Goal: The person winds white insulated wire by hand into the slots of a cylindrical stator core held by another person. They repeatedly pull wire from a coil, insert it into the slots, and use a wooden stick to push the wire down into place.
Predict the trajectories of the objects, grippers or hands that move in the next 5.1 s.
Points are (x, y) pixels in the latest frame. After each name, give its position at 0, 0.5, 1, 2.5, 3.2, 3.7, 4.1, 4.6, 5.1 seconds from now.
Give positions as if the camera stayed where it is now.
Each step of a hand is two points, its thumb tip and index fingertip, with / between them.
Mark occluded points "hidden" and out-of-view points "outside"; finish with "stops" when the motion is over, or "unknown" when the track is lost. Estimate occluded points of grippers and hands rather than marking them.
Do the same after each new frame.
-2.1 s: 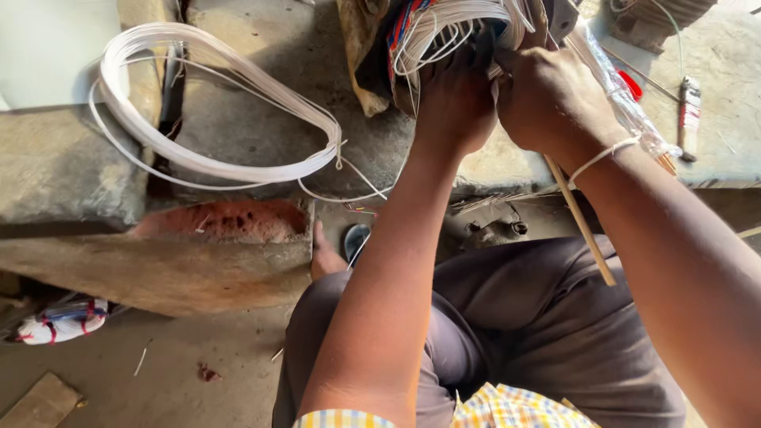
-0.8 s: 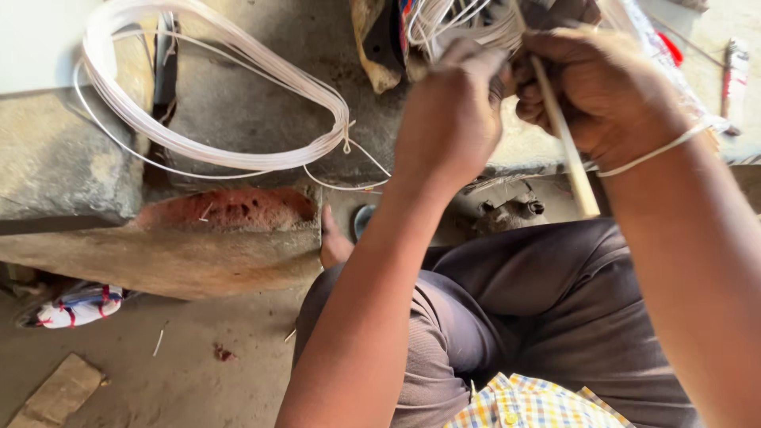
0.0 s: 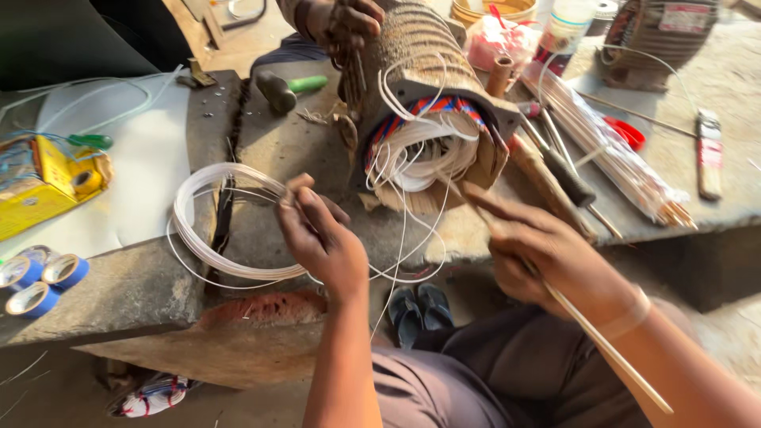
wooden stick: (559, 297) (504, 306) (511, 305) hidden (488, 253) (460, 233) (458, 222) (454, 217) (388, 247)
left hand: (314, 195)/(321, 184) (405, 233)/(408, 230) (412, 215)/(413, 208) (370, 191)/(375, 180) (381, 186)/(366, 183) (361, 203)/(364, 186) (365, 201)/(358, 204) (370, 200)/(362, 206) (387, 263)/(384, 254)
right hand: (503, 222)/(468, 198) (476, 291)/(445, 264) (495, 288)/(480, 255) (562, 417)/(515, 392) (447, 210)/(440, 177) (424, 194)/(418, 187) (419, 186)/(411, 177) (414, 183)/(402, 173) (383, 195)/(377, 166)

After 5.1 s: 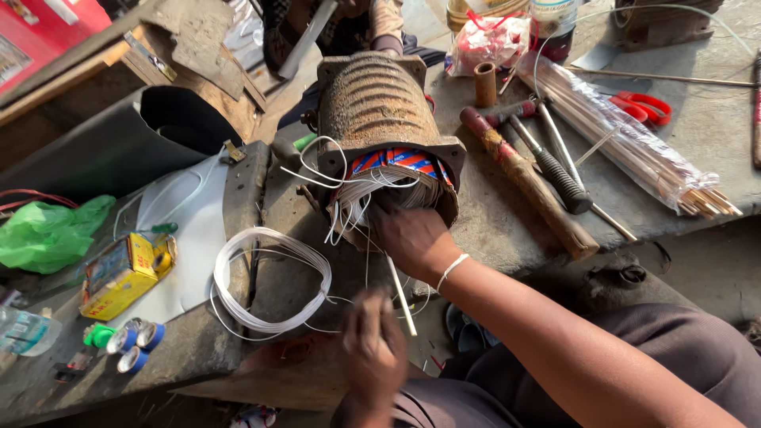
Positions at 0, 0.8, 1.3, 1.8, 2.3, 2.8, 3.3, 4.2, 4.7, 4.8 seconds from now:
wooden stick: (396, 279) (389, 285) (378, 259) (374, 237) (378, 243) (389, 230) (415, 210) (528, 203) (488, 217) (488, 217)
left hand: (385, 299)/(386, 289) (382, 309)/(383, 301) (382, 310)/(382, 300) (382, 310)/(379, 299) (385, 314)/(385, 303) (391, 311)/(392, 301) (400, 307)/(403, 295) (392, 306)/(392, 297) (399, 311)/(394, 305) (411, 314)/(410, 303)
right hand: (382, 232)/(374, 205) (378, 239)/(373, 205) (378, 241)/(376, 205) (373, 232)/(371, 202) (376, 232)/(375, 204) (382, 222)/(384, 203) (400, 207)/(394, 199) (514, 193)/(518, 160) (424, 279)/(416, 262) (418, 273)/(410, 257)

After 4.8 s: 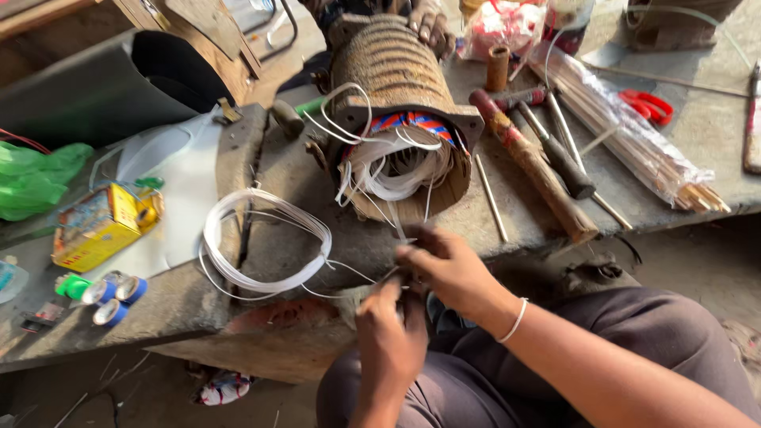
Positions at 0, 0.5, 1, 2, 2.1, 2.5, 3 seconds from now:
left hand: (409, 284)/(407, 274) (412, 217)/(423, 215) (373, 193)/(401, 204) (412, 229)/(418, 212) (411, 226)/(414, 209) (418, 215)/(407, 216) (393, 237)/(402, 210)
right hand: (417, 246)/(408, 232) (485, 216)/(478, 206) (440, 247)/(424, 222) (418, 192)/(420, 184) (435, 191)/(434, 185) (506, 237)/(491, 246) (495, 238)/(481, 247)

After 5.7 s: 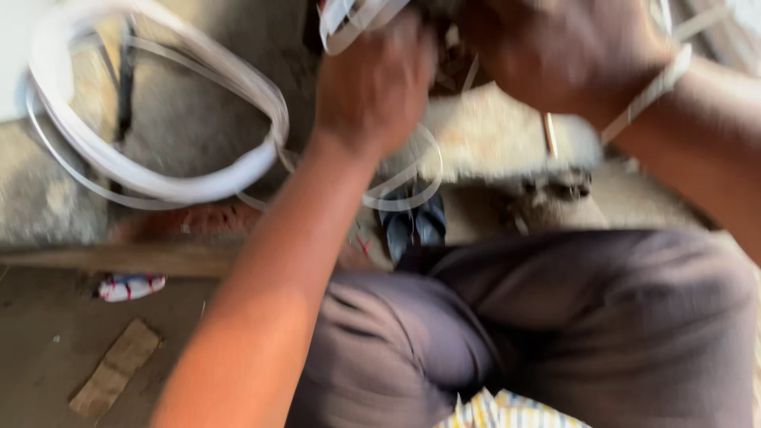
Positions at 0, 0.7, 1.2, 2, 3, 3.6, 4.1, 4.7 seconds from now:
left hand: (420, 40)/(413, 55) (468, 27)/(469, 17) (438, 47)/outside (415, 50)/(414, 59) (427, 91)/(423, 68) (429, 86)/(416, 92) (415, 47)/(411, 64) (410, 40)/(407, 40)
right hand: (483, 34)/(466, 18) (666, 7)/outside (574, 110)/(569, 85) (484, 76)/(461, 13) (474, 93)/(472, 68) (468, 54)/(455, 23) outside (451, 18)/(449, 6)

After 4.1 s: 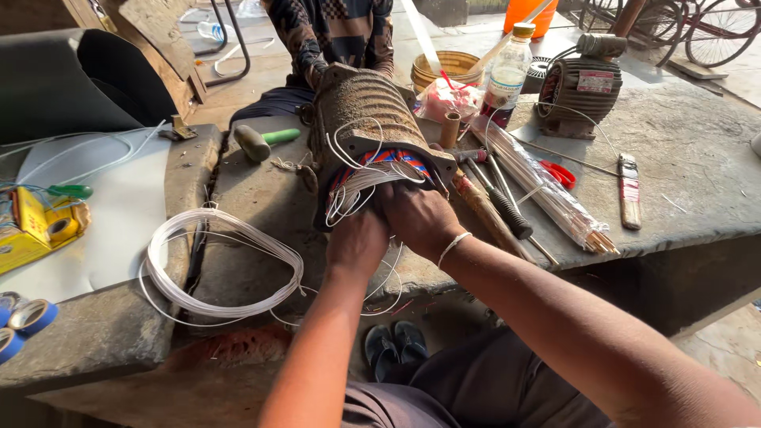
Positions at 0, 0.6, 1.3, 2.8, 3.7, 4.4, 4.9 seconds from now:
coil of white wire: (224, 263) (224, 263) (224, 263) (426, 312) outside (483, 372) (438, 423)
left hand: (376, 225)/(376, 234) (373, 222)/(371, 222) (390, 239)/(384, 217) (387, 261)/(399, 270) (436, 360)/(428, 338) outside outside
right hand: (388, 201)/(387, 188) (393, 210)/(392, 204) (412, 239)/(395, 209) (447, 406)/(432, 336) (551, 342)/(533, 392) (554, 328)/(514, 341) (489, 315)/(481, 321)

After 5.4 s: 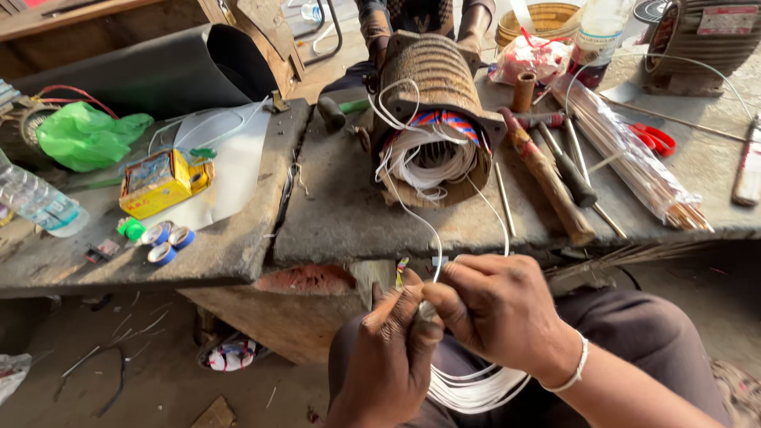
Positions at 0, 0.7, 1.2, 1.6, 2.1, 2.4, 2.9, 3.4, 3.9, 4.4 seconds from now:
coil of white wire: (470, 357) (487, 339) (484, 343) (495, 339) (520, 320) (477, 348) (506, 340) (538, 281) (488, 244) (485, 243)
left hand: (435, 317)/(426, 280) (379, 207)/(356, 171) (353, 162)/(354, 161) (401, 131)/(385, 123) (416, 188)/(426, 186) (527, 160)/(467, 144) (475, 255)/(465, 253) (464, 193)/(475, 219) (440, 186)/(455, 114) (449, 204)/(428, 129)
right hand: (433, 293)/(460, 300) (463, 263)/(495, 286) (456, 272)/(478, 288) (503, 241)/(489, 251) (491, 209)/(491, 244) (432, 255)/(426, 284) (471, 218)/(431, 228) (596, 286)/(609, 256) (536, 286)/(528, 267) (576, 379)/(566, 240)

